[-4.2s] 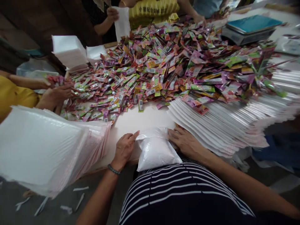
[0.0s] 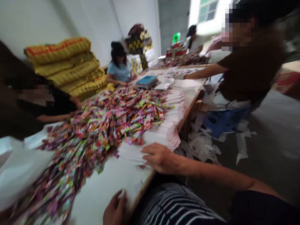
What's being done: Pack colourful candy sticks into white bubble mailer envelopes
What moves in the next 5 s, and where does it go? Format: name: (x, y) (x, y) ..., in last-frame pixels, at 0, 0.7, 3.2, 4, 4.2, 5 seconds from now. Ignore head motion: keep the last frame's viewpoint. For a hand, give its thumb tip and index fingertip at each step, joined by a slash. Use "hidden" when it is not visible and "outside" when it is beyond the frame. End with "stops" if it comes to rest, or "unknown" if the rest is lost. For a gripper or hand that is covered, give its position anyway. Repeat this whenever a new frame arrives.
bunch of colourful candy sticks: hidden hidden (102, 182) (91, 206) (86, 207) (86, 197)
left hand: (127, 193)/(126, 194) (132, 182)/(135, 185) (106, 176)/(107, 179) (87, 194)/(86, 198) (87, 194)/(85, 198) (90, 193)/(87, 193)
right hand: (147, 165)/(146, 164) (152, 173)/(153, 175) (107, 178)/(102, 181) (99, 161)/(99, 161) unknown

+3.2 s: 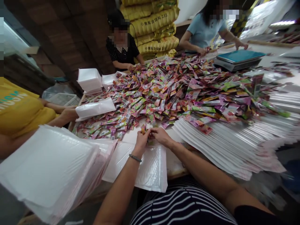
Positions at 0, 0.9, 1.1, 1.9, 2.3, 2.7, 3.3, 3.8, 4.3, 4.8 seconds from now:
bunch of colourful candy sticks: (146, 131) (135, 141) (132, 139) (134, 133) (132, 134) (130, 132) (127, 134) (139, 136) (147, 134) (167, 151)
left hand: (151, 129)/(149, 131) (135, 131)/(134, 133) (135, 132)/(133, 133) (138, 132)/(134, 131) (136, 132)/(132, 131) (134, 131)/(130, 131) (133, 130)/(129, 129) (143, 142)/(141, 135) (162, 148)/(156, 130) (159, 169)/(160, 163)
right hand: (150, 131)/(146, 130) (149, 114)/(148, 114) unknown

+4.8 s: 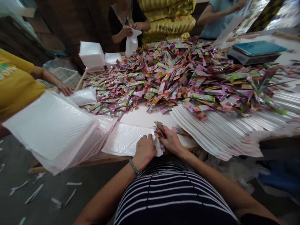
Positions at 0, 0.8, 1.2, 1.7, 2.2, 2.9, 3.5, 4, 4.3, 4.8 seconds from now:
white bubble mailer: (131, 141) (134, 130) (133, 131) (149, 119) (133, 114) (140, 145) stops
bunch of colourful candy sticks: (160, 131) (155, 133) (159, 132) (159, 118) hidden hidden hidden hidden hidden hidden
bunch of colourful candy sticks: hidden hidden hidden hidden hidden hidden (133, 118) (146, 109) (144, 111) (130, 117)
left hand: (151, 145)/(152, 141) (151, 132)/(153, 136) (151, 131)/(153, 133) (141, 112)/(138, 115) (122, 103)/(120, 107) (147, 127)/(146, 127) (126, 120)/(129, 122) (142, 119)/(144, 115) (142, 119)/(142, 115) (134, 118)/(132, 116)
right hand: (158, 134)/(157, 128) (155, 132)/(153, 133) (161, 140)/(155, 132) (174, 128)/(166, 105) (138, 112)/(137, 117) (147, 104)/(145, 104) (151, 111)/(147, 111) (155, 104)/(156, 102) (154, 113)/(156, 113) (152, 125)/(155, 121)

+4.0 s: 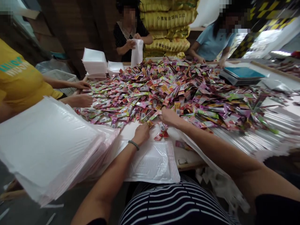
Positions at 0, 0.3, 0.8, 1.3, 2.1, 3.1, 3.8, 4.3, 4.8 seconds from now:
bunch of colourful candy sticks: (150, 122) (148, 124) (135, 130) (136, 125) (139, 134) (136, 135) (133, 135) (145, 126) (187, 144)
left hand: (146, 132)/(148, 128) (146, 132)/(146, 128) (139, 131)/(137, 129) (141, 129)/(137, 123) (138, 123)/(138, 126) unknown
right hand: (160, 117)/(161, 114) (159, 126)/(160, 126) (157, 138)/(159, 134) (149, 127)/(147, 125) (139, 131)/(134, 131) (136, 129)/(133, 130) (142, 120)/(140, 121) (136, 134)/(138, 124) (181, 151)/(184, 136)

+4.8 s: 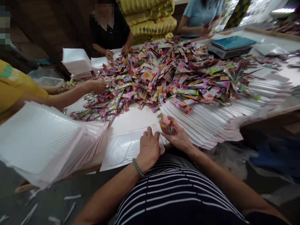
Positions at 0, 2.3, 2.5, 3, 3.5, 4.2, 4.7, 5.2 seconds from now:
white bubble mailer: (131, 149) hidden hidden hidden (134, 110) (130, 112) (138, 121) (141, 120)
bunch of colourful candy sticks: (166, 125) hidden hidden hidden hidden (128, 106) (137, 126) hidden
right hand: (161, 132)/(164, 119) (138, 137)/(143, 138) (145, 130)/(151, 131) unknown

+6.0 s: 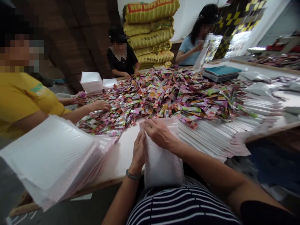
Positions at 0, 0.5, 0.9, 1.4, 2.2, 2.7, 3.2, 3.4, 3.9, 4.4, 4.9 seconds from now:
white bubble mailer: (162, 155) (169, 157) (171, 158) (170, 157) (172, 157) (171, 156) (152, 152) (152, 152) (155, 162) stops
left hand: (145, 133)/(147, 129) (154, 132)/(156, 127) (156, 133)/(157, 127) (155, 130)/(152, 124) (156, 133)/(155, 125) (156, 134)/(156, 127) (134, 133)/(137, 131) (134, 133)/(137, 131) (141, 145)/(140, 141) (137, 150)/(142, 145) (138, 150)/(142, 144)
right hand: (147, 131)/(142, 131) (153, 125)/(150, 127) (154, 125)/(150, 126) (154, 126)/(151, 126) (158, 127)/(152, 127) (156, 122)/(155, 124) (203, 164)/(203, 169) (159, 138)/(159, 133) (158, 142)/(156, 141) (169, 147)/(161, 144) (166, 152)/(160, 142)

